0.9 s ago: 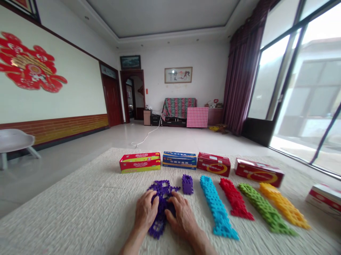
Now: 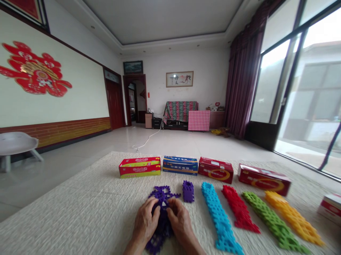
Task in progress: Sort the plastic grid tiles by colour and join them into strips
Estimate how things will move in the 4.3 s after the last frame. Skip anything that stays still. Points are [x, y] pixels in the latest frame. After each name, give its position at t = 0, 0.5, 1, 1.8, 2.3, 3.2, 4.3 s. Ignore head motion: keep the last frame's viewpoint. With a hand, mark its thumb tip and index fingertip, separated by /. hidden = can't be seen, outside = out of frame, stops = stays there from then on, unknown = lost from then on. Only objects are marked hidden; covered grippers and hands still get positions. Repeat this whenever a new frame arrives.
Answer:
purple square frame tile: hidden hidden hidden hidden [175, 212] [175, 217] [188, 190]
left hand: [157, 206]/[159, 200] [154, 203]/[156, 198] [154, 204]/[156, 199] [151, 202]/[152, 196] stops
right hand: [169, 208]/[168, 203] [171, 202]/[170, 198] [176, 212]/[170, 208] [171, 220]/[165, 211] [178, 220]/[174, 216] [184, 226]/[174, 211] [178, 201]/[170, 196]

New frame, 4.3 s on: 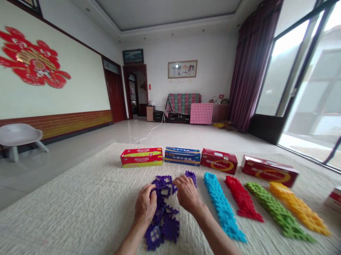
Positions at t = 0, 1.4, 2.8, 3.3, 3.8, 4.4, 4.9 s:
purple square frame tile: hidden hidden [182, 204] [189, 191] stops
solid purple square tile: [170, 229] [170, 229] [170, 229] [170, 229] [170, 229] [170, 229] [168, 239]
left hand: [152, 191]/[155, 186] [146, 189]/[149, 182] stops
right hand: [180, 190]/[172, 185] [172, 192]/[166, 187] [189, 214]/[185, 206] [198, 202]/[190, 191] [190, 204]/[179, 195] [182, 213]/[172, 203] [168, 228]/[167, 206]

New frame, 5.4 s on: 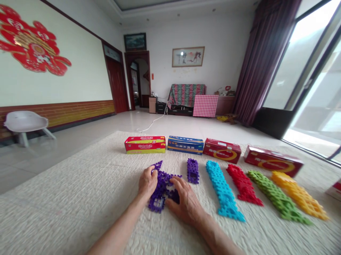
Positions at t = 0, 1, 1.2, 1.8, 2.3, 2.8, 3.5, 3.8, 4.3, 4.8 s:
pile of purple grid tiles: [163, 188] [161, 189] [161, 188] [161, 189] [162, 191] [159, 190] [156, 194] [155, 193] [153, 193] [151, 193]
left hand: [154, 170]/[154, 167] [156, 168]/[159, 166] [156, 167]/[159, 166] [147, 163]/[150, 160] [148, 164]/[151, 160] [148, 164]/[152, 161] [156, 166]/[160, 165] stops
right hand: [169, 202]/[169, 181] [178, 207]/[166, 187] [181, 207]/[167, 186] [170, 176]/[160, 170] [162, 166]/[159, 167] [163, 187]/[160, 177] [160, 212]/[160, 179] [157, 210]/[158, 179] [157, 206]/[157, 182] [161, 193]/[158, 184]

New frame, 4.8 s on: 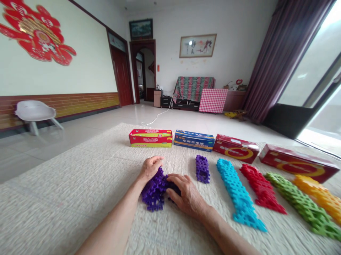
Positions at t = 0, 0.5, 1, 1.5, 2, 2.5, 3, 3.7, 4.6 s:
purple square lattice tile: hidden [178, 209] [184, 222] [181, 207] [204, 176] [204, 179] [203, 178] hidden hidden
solid purple square tile: hidden hidden [179, 191] [179, 191] [179, 191] [179, 191] [179, 190] [205, 179] [205, 180]
right hand: [168, 192]/[165, 182] [177, 176]/[172, 178] [191, 207]/[179, 205] [186, 212]/[177, 217] [211, 174]/[204, 171] [211, 175]/[201, 169] [192, 194]/[177, 190] [211, 175]/[202, 172] [212, 174]/[201, 172]

